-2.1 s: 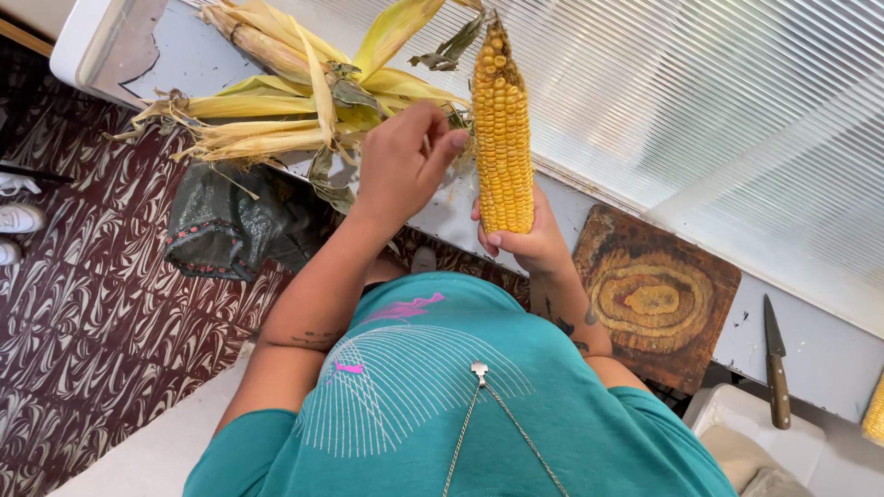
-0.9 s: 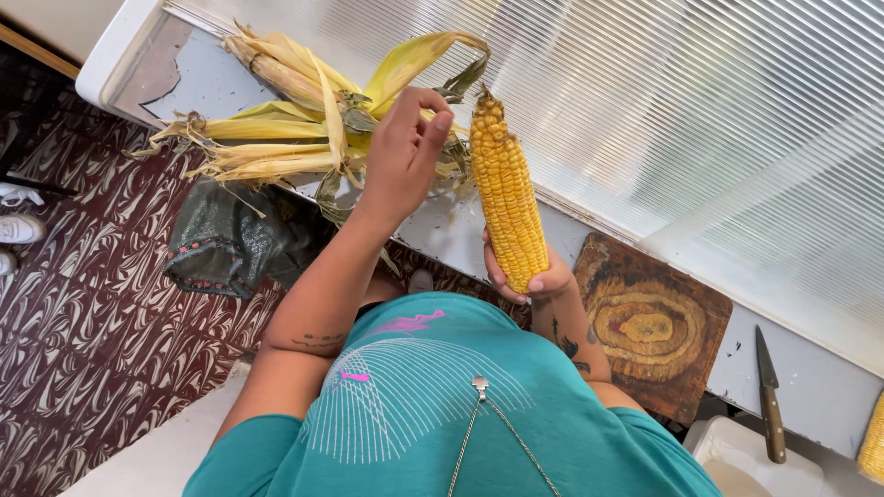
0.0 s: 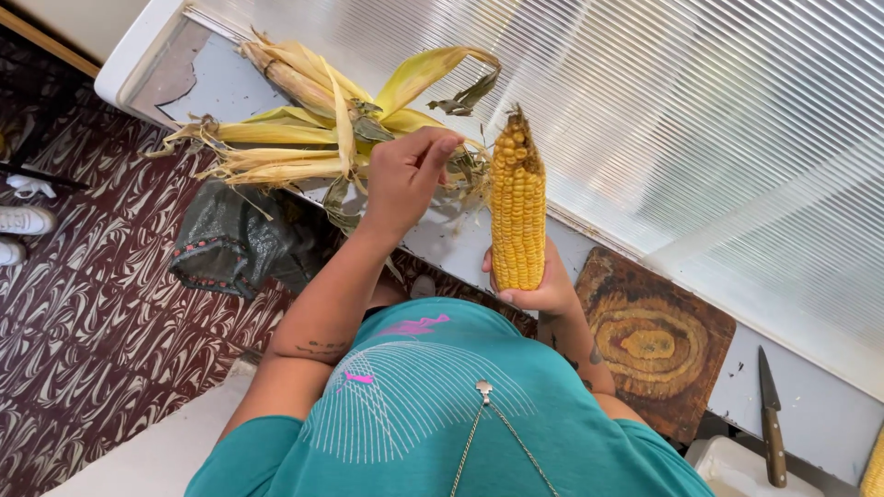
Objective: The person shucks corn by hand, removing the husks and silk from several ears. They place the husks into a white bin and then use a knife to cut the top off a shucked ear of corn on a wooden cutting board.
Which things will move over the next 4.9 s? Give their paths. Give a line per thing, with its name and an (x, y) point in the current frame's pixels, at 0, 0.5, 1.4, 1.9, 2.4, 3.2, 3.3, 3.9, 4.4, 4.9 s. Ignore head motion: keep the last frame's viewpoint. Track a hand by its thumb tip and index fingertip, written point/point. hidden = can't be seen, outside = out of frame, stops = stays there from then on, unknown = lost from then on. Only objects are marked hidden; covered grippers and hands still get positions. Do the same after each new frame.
shucked ear of corn with a brown tip: (518, 204) (474, 177) (477, 197) (454, 186) (457, 191) (442, 193) (440, 194) (441, 197) (422, 185) (410, 190)
left hand: (459, 142)/(468, 139) (501, 192)/(487, 155) (498, 215)/(488, 145) (475, 202)/(474, 138) (462, 205)/(483, 153) (445, 207)/(467, 153) (442, 209)/(464, 154) (441, 221)/(467, 164) (420, 198)/(444, 149) (399, 195)/(431, 144)
right hand: (496, 296)/(497, 238) (453, 267)/(489, 205) (503, 179)/(512, 167) (523, 167)/(516, 182) (489, 193)/(504, 165) (457, 242)/(462, 186) (454, 257)/(461, 202) (470, 220)/(476, 213) (466, 261)/(461, 242) (510, 222)/(500, 190)

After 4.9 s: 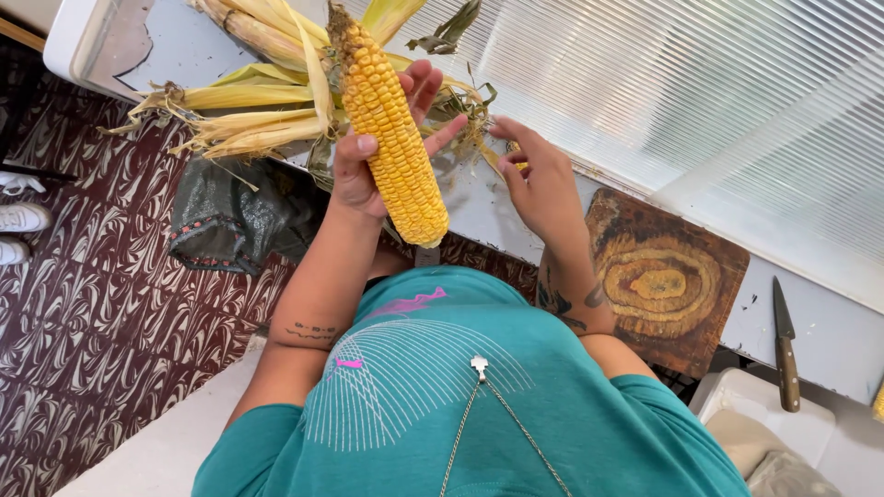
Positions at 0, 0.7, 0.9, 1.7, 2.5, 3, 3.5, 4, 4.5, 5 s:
shucked ear of corn with a brown tip: (391, 135) (396, 150) (396, 149) (408, 148) (439, 172) (525, 200) (518, 292) (611, 303) (635, 268) (634, 272)
knife with a wooden handle: (785, 344) (785, 344) (785, 344) (785, 344) (785, 344) (785, 344) (785, 344) (785, 344) (780, 327) (717, 306)
left hand: (380, 142)/(409, 80) (383, 169)/(432, 109) (381, 169)/(430, 108) (396, 169)/(437, 104) (379, 115)/(427, 36) (460, 128)/(480, 119) (527, 334)/(514, 284) (594, 326)/(605, 285) (639, 291)/(637, 254) (647, 287)/(644, 257)
right hand: (506, 165)/(492, 130) (455, 167)/(459, 149) (474, 154)/(483, 150) (440, 123)/(440, 129) (452, 250)/(417, 210) (543, 277)/(491, 236) (462, 341)/(508, 297) (679, 406)/(695, 403) (769, 363)/(800, 352) (723, 341)/(732, 324)

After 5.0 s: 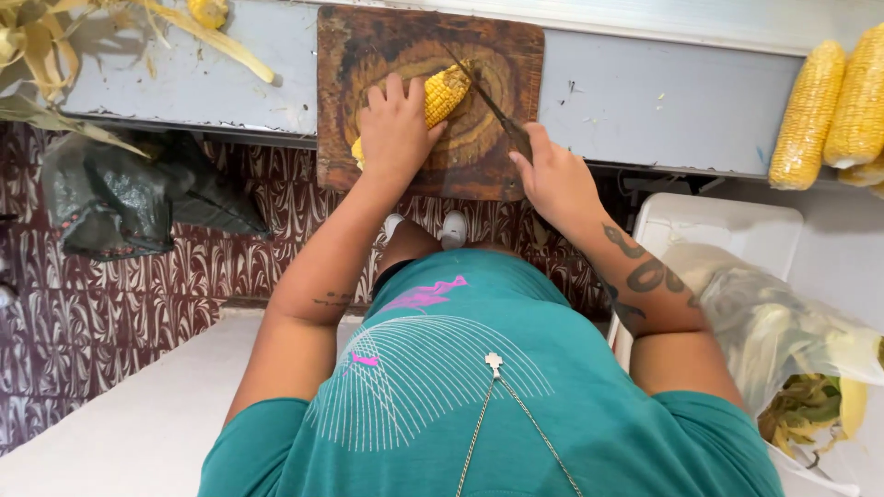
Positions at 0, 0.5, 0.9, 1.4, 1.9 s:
knife with a wooden handle: (503, 119) (484, 117) (486, 115) (466, 98) (486, 111)
right hand: (516, 157)/(527, 134) (498, 150)/(511, 133) (499, 145)/(518, 137) (486, 133)/(501, 128) (503, 138)/(520, 133)

